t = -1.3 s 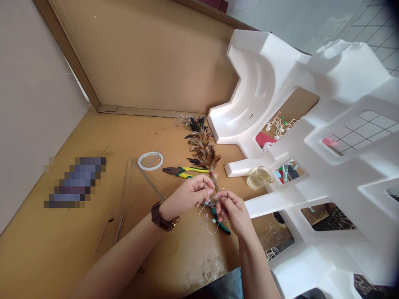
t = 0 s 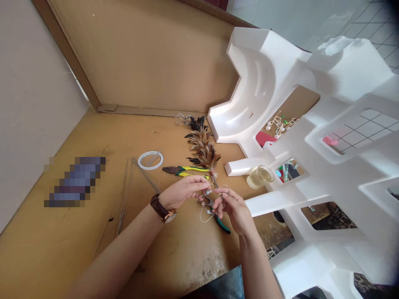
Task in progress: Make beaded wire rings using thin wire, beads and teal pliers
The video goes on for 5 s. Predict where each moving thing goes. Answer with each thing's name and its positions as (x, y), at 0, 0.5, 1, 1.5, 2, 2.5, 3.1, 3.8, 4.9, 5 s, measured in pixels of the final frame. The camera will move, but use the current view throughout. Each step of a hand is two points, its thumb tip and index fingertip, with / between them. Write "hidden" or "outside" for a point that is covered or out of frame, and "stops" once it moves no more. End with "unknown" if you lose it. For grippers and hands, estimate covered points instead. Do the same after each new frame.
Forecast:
beaded wire ring: (208, 205) (208, 205) (208, 205) (208, 203) (208, 203) (207, 203) (210, 203) (209, 202) (195, 204) (196, 204)
teal needle-nose pliers: (216, 215) (216, 215) (216, 215) (216, 215) (216, 215) (216, 215) (216, 215) (216, 215) (243, 200) (246, 200)
left hand: (210, 185)/(211, 189) (210, 185)/(210, 189) (210, 184)/(210, 189) (210, 181)/(211, 186) (213, 183)/(214, 190) (212, 186)/(214, 192) (211, 180)/(214, 186) (206, 177)/(211, 181) (199, 175)/(203, 183) (200, 176)/(203, 185)
right hand: (224, 193)/(216, 192) (222, 194)/(215, 193) (222, 194)/(215, 194) (222, 193)/(218, 190) (222, 193)/(219, 192) (221, 194)/(217, 195) (222, 194)/(218, 193) (234, 191)/(224, 188) (244, 209)/(240, 197) (250, 208)/(245, 193)

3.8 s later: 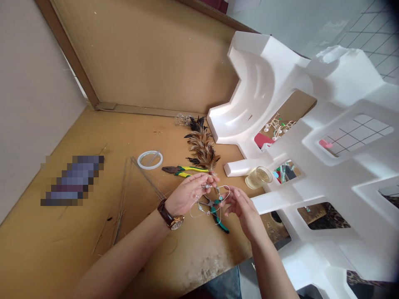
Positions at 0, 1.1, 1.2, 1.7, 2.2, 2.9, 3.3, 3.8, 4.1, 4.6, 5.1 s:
beaded wire ring: (209, 202) (197, 203) (197, 203) (196, 208) (196, 209) (196, 210) (196, 207) (196, 205) (195, 206) (198, 209) (202, 209)
teal needle-nose pliers: (214, 211) (242, 199) (246, 199) (236, 200) (237, 202) (238, 209) (240, 207) (244, 200) (230, 207) (223, 208) (235, 197)
left hand: (207, 177)/(212, 181) (201, 175)/(204, 183) (202, 176)/(205, 184) (204, 180)/(206, 189) (206, 182)/(208, 192) (206, 184)/(210, 193) (205, 183)/(208, 192) (200, 182)/(202, 192) (197, 181)/(199, 191) (206, 194)/(209, 206) (210, 190)/(215, 197)
right hand: (234, 191)/(225, 188) (243, 209)/(240, 197) (250, 208)/(245, 193) (249, 207)/(239, 192) (249, 210)/(239, 196) (253, 220)/(240, 214) (256, 220)/(242, 213) (251, 211)/(241, 201) (237, 219)/(233, 211) (227, 215)/(227, 207) (239, 206)/(239, 196)

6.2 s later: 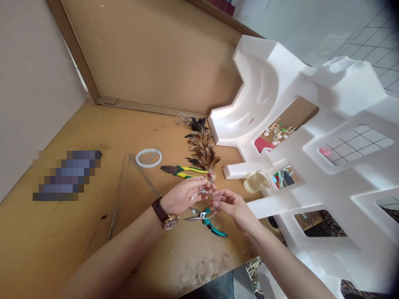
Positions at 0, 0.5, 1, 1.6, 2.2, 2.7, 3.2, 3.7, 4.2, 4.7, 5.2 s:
beaded wire ring: (206, 203) (206, 206) (206, 206) (209, 206) (209, 206) (213, 203) (209, 210) (209, 211) (204, 207) (197, 214) (193, 213)
teal needle-nose pliers: (206, 218) (206, 218) (206, 218) (206, 218) (206, 218) (206, 218) (206, 218) (206, 218) (206, 218) (207, 216) (243, 200)
left hand: (208, 181)/(211, 185) (206, 184)/(209, 186) (210, 184)/(210, 191) (210, 188)/(212, 194) (208, 190)/(213, 193) (208, 189)/(216, 190) (211, 189)/(207, 195) (211, 187)/(212, 194) (206, 179)/(205, 183) (205, 181)/(204, 184) (202, 178)/(203, 182)
right hand: (215, 202)/(213, 195) (215, 199)/(212, 197) (216, 199)/(214, 197) (218, 200)/(215, 194) (217, 201)/(216, 195) (221, 200)/(218, 194) (218, 203)/(215, 199) (216, 205)/(213, 202) (220, 208)/(215, 201) (213, 224)/(212, 216) (250, 202)/(248, 189)

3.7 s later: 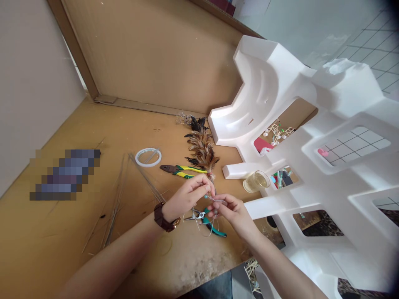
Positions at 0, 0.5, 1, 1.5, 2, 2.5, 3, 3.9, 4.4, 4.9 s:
beaded wire ring: (208, 210) (204, 206) (196, 213) (193, 213) (193, 213) (194, 213) (194, 213) (194, 204) (194, 199) (194, 208)
teal needle-nose pliers: (205, 218) (205, 218) (206, 215) (242, 199) (237, 195) (237, 197) (236, 198) (239, 198) (236, 193) (239, 184)
left hand: (211, 186)/(212, 193) (206, 179)/(205, 183) (205, 180)/(204, 183) (202, 178)/(203, 181) (203, 179)/(203, 183) (204, 181)/(205, 184) (205, 180)/(206, 184) (205, 179)/(206, 186) (204, 178)/(202, 184) (205, 180)/(206, 188)
right hand: (215, 204)/(213, 201) (219, 208)/(214, 200) (212, 223)/(211, 215) (249, 202)/(247, 188) (245, 199)/(241, 184) (246, 198)/(241, 187) (251, 200)/(242, 189) (249, 207)/(242, 200) (242, 199)/(239, 182) (245, 191)/(245, 176)

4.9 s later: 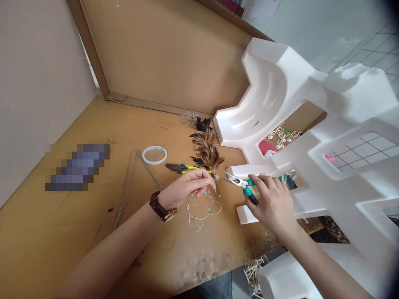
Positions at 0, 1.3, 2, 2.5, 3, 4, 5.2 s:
beaded wire ring: (201, 207) (212, 195) (216, 203) (215, 208) (215, 209) (203, 218) (203, 221)
teal needle-nose pliers: (245, 185) (212, 211) (212, 211) (212, 211) (212, 211) (242, 205) (244, 216)
left hand: (212, 180)/(213, 187) (212, 177)/(214, 181) (218, 189)/(220, 196) (217, 182)/(218, 191) (216, 181)/(216, 189) (216, 190)/(213, 199) (218, 195)/(212, 203)
right hand: (250, 193)/(251, 178) (226, 196)/(221, 190) (224, 195)/(224, 193) (223, 197)/(219, 197) (222, 211)/(220, 197) (258, 217)/(242, 199) (261, 229)/(244, 221)

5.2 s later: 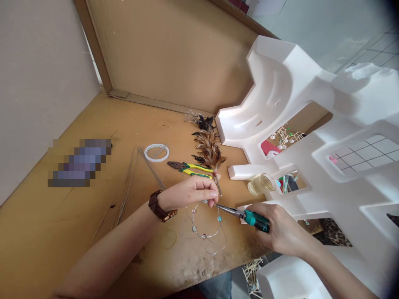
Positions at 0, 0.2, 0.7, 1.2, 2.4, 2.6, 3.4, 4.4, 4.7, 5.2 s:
beaded wire ring: (206, 220) (207, 218) (209, 212) (211, 210) (211, 187) (212, 187) (197, 188) (191, 194) (192, 192) (195, 191)
teal needle-nose pliers: (246, 216) (247, 215) (258, 206) (246, 199) (212, 201) (206, 202) (206, 207) stops
left hand: (221, 194)/(215, 202) (220, 193)/(216, 202) (215, 188)/(214, 198) (217, 193)/(210, 198) (210, 169)/(211, 174) (210, 169)/(211, 174) (190, 179)/(190, 183) (181, 180)/(183, 186) (185, 183)/(184, 189) (188, 186)/(186, 189)
right hand: (263, 229)/(246, 221) (265, 230)/(247, 219) (250, 217)/(248, 213) (239, 216)/(233, 206) (215, 207)/(217, 202) (204, 206)/(208, 198) (207, 178)/(200, 179) (203, 183)/(196, 186) (204, 182)/(198, 183) (205, 181)/(200, 183)

